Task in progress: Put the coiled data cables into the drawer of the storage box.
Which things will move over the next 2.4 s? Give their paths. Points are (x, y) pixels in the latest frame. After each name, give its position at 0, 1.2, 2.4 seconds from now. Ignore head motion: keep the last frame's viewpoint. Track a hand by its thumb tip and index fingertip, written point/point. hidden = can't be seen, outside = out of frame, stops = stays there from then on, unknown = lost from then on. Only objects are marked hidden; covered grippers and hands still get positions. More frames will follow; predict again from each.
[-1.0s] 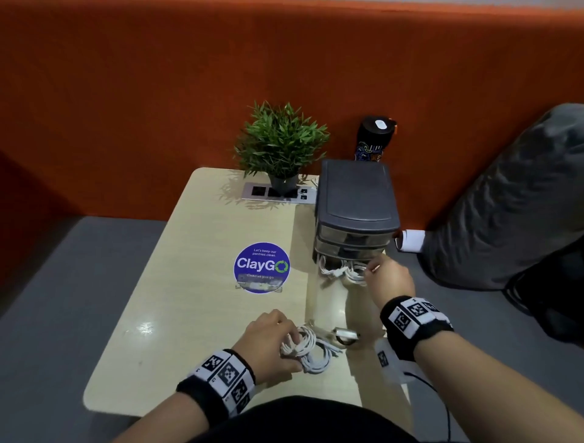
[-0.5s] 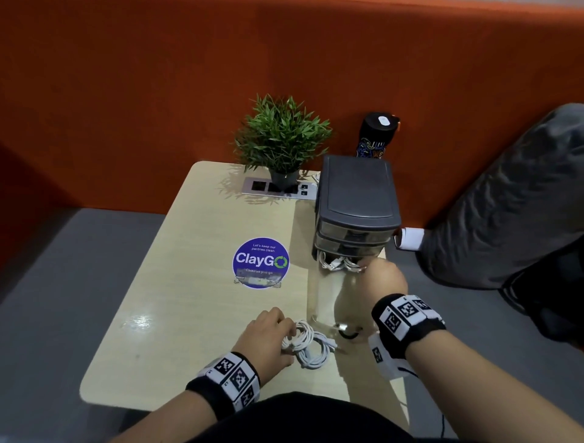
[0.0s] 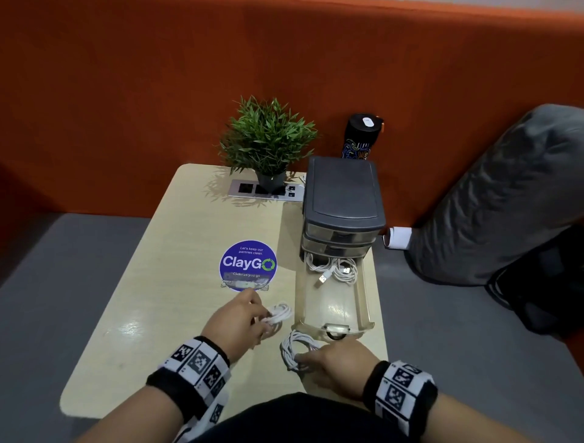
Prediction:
coiled white cable: (276, 316) (327, 310) hidden
coiled white cable: (298, 350) (340, 300) hidden
clear plastic drawer: (335, 297) (335, 297) (335, 276)
left hand: (271, 317)/(270, 314) (315, 305)/(322, 295) (302, 246)/(329, 206)
right hand: (314, 367)/(294, 355) (346, 300)/(344, 301) (337, 307)/(329, 299)

